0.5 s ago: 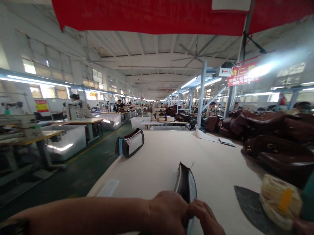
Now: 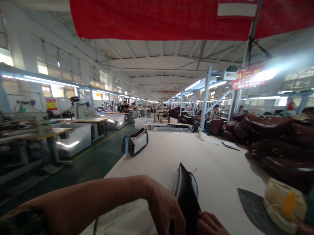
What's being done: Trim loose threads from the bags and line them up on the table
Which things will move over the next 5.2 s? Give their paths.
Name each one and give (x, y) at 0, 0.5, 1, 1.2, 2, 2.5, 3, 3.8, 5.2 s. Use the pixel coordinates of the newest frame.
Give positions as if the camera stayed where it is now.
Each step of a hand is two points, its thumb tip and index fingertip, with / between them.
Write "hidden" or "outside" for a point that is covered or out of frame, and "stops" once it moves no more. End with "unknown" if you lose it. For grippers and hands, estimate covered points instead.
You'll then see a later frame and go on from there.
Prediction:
black and blue bag with floral side panel: (185, 199) (208, 221) outside outside outside outside outside outside outside

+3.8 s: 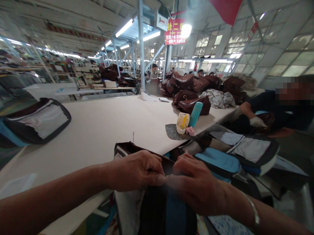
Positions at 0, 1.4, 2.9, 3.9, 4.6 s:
black and blue bag with floral side panel: (155, 193) (102, 227) (120, 221) (125, 229) (129, 222)
left hand: (170, 184)/(157, 190) (79, 223)/(114, 193) (123, 202)/(123, 209) (138, 207)/(121, 220) (134, 195)/(106, 202)
right hand: (178, 186)/(170, 187) (123, 211)/(128, 203) (140, 198)/(140, 198) (145, 202)/(155, 205) (144, 204)/(167, 195)

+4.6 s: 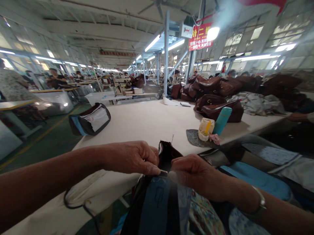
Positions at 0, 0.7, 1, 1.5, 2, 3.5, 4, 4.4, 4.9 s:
black and blue bag with floral side panel: (158, 193) (159, 193) (161, 192) (166, 191) (162, 192) (160, 153) (158, 152) (158, 157) (150, 167)
left hand: (162, 175)/(143, 174) (162, 178)/(152, 179) (158, 170)/(151, 176) (170, 170)/(160, 175) (165, 181)/(152, 179) (142, 130)/(143, 135) (154, 146)/(156, 140) (173, 158)/(164, 152) (143, 144)/(138, 146)
right hand: (169, 184)/(188, 184) (165, 182)/(177, 183) (166, 182)/(179, 184) (170, 178)/(187, 179) (179, 178)/(190, 184) (153, 148)/(158, 151) (172, 152)/(171, 148) (176, 159)/(181, 156) (166, 165)/(161, 151)

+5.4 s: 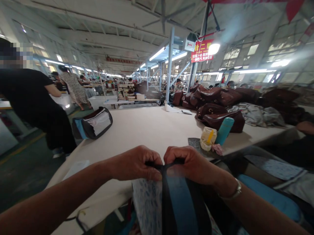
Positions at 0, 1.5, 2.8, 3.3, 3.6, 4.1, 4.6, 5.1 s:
black and blue bag with floral side panel: (169, 199) (180, 205) (185, 211) (162, 191) (160, 188) (159, 193) (150, 192) (154, 192)
right hand: (166, 174)/(170, 171) (196, 189)/(190, 195) (200, 193)/(203, 194) unknown

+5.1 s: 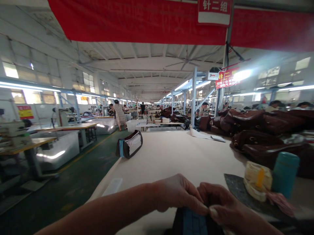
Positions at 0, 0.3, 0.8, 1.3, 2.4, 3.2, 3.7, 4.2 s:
black and blue bag with floral side panel: (196, 221) (196, 222) (196, 232) (201, 234) (203, 233) (202, 233) outside outside
left hand: (213, 218)/(205, 210) (210, 221)/(205, 211) (203, 219)/(201, 214) (205, 207)/(202, 209) (211, 203)/(201, 207) (204, 203)/(197, 210) (202, 205)/(193, 211) (196, 203)/(195, 211)
right hand: (213, 215)/(207, 210) (210, 214)/(207, 211) (206, 212)/(208, 212) (211, 204)/(207, 202) (213, 203)/(208, 203) (212, 201)/(207, 201) (204, 196)/(206, 205) (207, 207)/(207, 206)

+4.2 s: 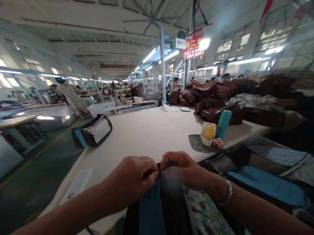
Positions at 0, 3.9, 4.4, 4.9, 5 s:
black and blue bag with white pocket: (93, 132) (101, 140) (149, 142) (159, 166) (164, 173)
left hand: (154, 175)/(154, 181) (116, 131)/(113, 132) (151, 169)/(148, 168) (157, 164)/(153, 162) (163, 167)/(159, 167)

